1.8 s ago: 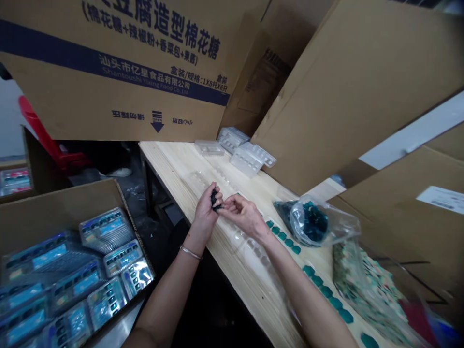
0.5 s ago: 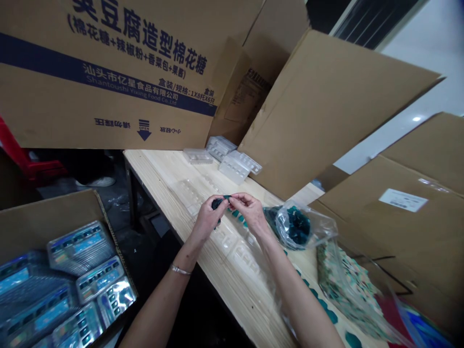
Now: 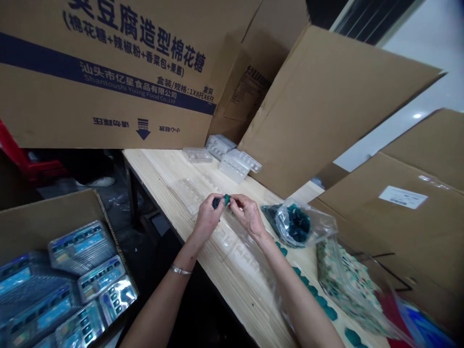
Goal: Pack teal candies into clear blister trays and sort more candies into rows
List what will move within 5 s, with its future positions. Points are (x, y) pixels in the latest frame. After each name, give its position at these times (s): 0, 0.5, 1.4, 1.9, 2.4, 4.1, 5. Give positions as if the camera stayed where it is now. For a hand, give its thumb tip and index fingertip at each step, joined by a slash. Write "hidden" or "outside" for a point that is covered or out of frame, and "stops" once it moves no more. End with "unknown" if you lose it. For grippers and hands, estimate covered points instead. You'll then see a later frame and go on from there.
handful of teal candies: (216, 203) (214, 203) (190, 196) (193, 197) (192, 196) (193, 200) (208, 199)
teal candy: (227, 199) (224, 202) (215, 199) (225, 189) (222, 190) stops
teal candy: hidden hidden hidden hidden hidden (202, 205) (217, 192)
left hand: (224, 200)/(224, 198) (225, 202)/(225, 202) (202, 189)/(200, 191) (205, 191)/(204, 192) (204, 190)/(204, 192) (191, 186)/(195, 189) (218, 197)/(216, 194)
right hand: (231, 201)/(226, 200) (229, 206)/(223, 199) (216, 203)/(212, 198) (225, 191)/(224, 188) (222, 191)/(219, 189) (206, 208)/(209, 204) (222, 195)/(220, 199)

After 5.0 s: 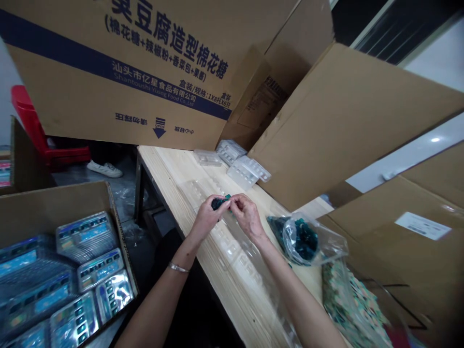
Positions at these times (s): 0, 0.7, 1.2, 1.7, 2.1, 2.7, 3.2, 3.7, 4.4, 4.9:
handful of teal candies: (217, 204) (213, 204) (199, 202) (201, 202) (201, 201) (204, 201) (209, 201) (209, 201) (212, 202) (207, 199)
teal candy: hidden hidden hidden hidden hidden (211, 201) (222, 193) (219, 198) (221, 201) (216, 196)
left hand: (228, 203)/(226, 200) (225, 203)/(225, 203) (207, 191)/(206, 192) (201, 189)/(205, 190) (197, 189)/(202, 189) (201, 189)/(204, 191) (222, 196)/(219, 196) (218, 199)/(217, 196) (222, 204)/(221, 199) (219, 197)/(215, 197)
right hand: (232, 202)/(230, 205) (230, 204)/(225, 199) (227, 189)/(224, 190) (225, 193)/(220, 193) (222, 193)/(221, 196) (212, 206)/(208, 201) (225, 199)/(223, 193) (222, 203)/(220, 196) (225, 202)/(223, 199) (219, 199)/(214, 195)

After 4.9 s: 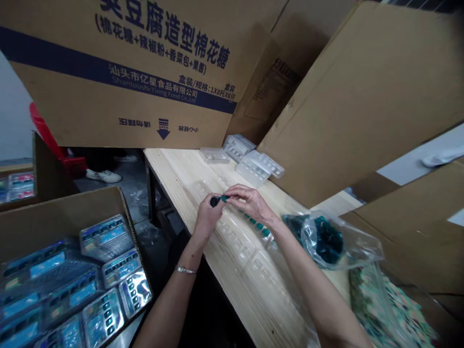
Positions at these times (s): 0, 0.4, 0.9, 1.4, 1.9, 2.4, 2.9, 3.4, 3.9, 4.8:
handful of teal candies: (215, 201) (203, 198) (207, 201) (204, 198) (210, 194) (217, 190) (223, 192) (199, 190) (198, 196) (202, 194)
teal candy: (224, 198) (235, 183) (228, 186) stops
teal candy: hidden hidden hidden hidden (219, 193) (231, 185) (231, 189) (237, 177) (226, 182) (224, 181)
left hand: (227, 198)/(224, 199) (215, 192)/(213, 193) (213, 191)/(213, 191) (196, 188)/(204, 187) (207, 182)/(209, 183) (229, 187)/(227, 185) (232, 195)/(233, 192) (213, 185)/(210, 186) (205, 187)/(203, 188) (201, 182)/(205, 182)
right hand: (227, 202)/(222, 197) (236, 184)/(234, 183) (230, 186)/(227, 186) (230, 186)/(228, 185) (221, 194)/(219, 191) (237, 185)/(231, 183) (234, 187)/(229, 189) (237, 176)/(235, 176) (225, 179)/(224, 182) (213, 196)/(213, 192)

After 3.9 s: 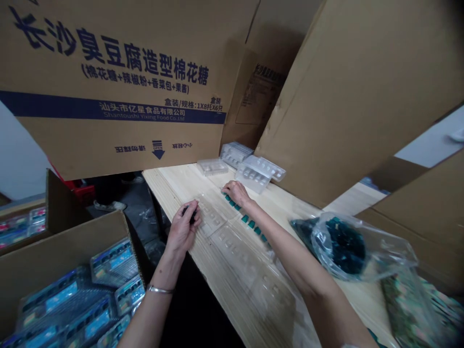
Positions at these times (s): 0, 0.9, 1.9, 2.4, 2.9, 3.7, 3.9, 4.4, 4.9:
handful of teal candies: (191, 215) (197, 211) (196, 207) (195, 206) (194, 207) (205, 195) (208, 195) (210, 194) (209, 191)
teal candy: hidden (205, 209) (220, 183) (220, 188) (218, 188) (213, 183) (215, 182) (217, 184) (218, 188)
left hand: (197, 205)/(197, 205) (195, 198)/(198, 198) (200, 196)/(203, 195) (201, 196)/(203, 194) (199, 198)/(201, 196) (213, 186)/(213, 185) (214, 185)/(214, 185) (216, 186)/(215, 186) (214, 186)/(212, 185)
right hand: (223, 190)/(223, 193) (207, 212)/(207, 208) (220, 182)/(220, 182) (219, 187)/(218, 187) (220, 189)/(216, 188) (216, 184)/(215, 179) (217, 183)/(216, 180) (219, 184)/(216, 182) (220, 188)/(215, 189)

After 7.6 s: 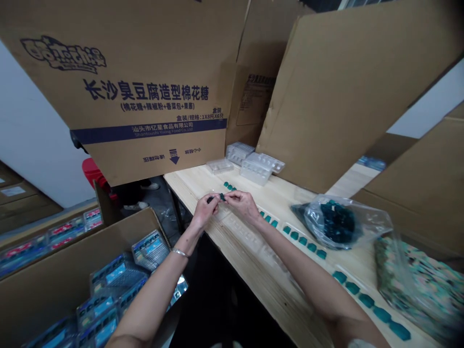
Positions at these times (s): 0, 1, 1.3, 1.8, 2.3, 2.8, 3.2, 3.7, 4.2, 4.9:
handful of teal candies: (210, 199) (212, 201) (210, 202) (204, 204) (197, 204) (198, 208) (201, 208) (203, 208) (196, 205) (209, 206)
teal candy: (222, 196) (221, 198) (218, 197) (216, 198) (210, 195) (210, 192) (208, 192) stops
left hand: (221, 196)/(222, 196) (220, 200)/(222, 198) (217, 199)/(219, 198) (214, 199)/(216, 200) (208, 199)/(210, 200) (205, 206)/(206, 205) (208, 208)/(209, 207) (209, 210)/(210, 209) (206, 202)/(207, 203) (208, 196)/(211, 194)
right hand: (225, 198)/(223, 198) (225, 201)/(223, 202) (221, 200)/(222, 197) (220, 199)/(216, 192) (214, 195)/(210, 193) (212, 192)/(208, 195) (211, 192)/(207, 195) unknown

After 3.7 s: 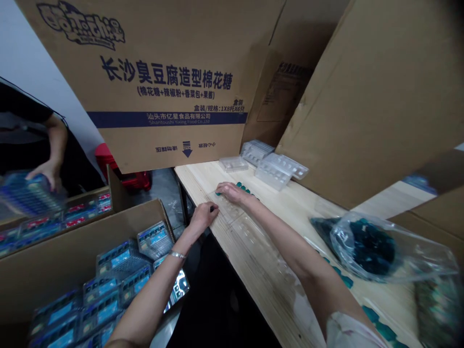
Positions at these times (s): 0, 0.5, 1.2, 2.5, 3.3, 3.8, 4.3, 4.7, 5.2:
handful of teal candies: (212, 208) (205, 204) (219, 207) (225, 209) hidden hidden (213, 204) (227, 208) (228, 208)
teal candy: hidden hidden (224, 208) (232, 206) (223, 198) stops
teal candy: hidden hidden hidden hidden hidden hidden hidden (232, 208) (244, 205)
left hand: (218, 210)/(219, 209) (216, 202)/(217, 203) (219, 196)/(223, 195) (231, 208)/(234, 204) (218, 214)/(220, 212) (220, 214)/(221, 213) (213, 194)/(220, 194) (228, 194)/(236, 198) (242, 206)/(240, 204)

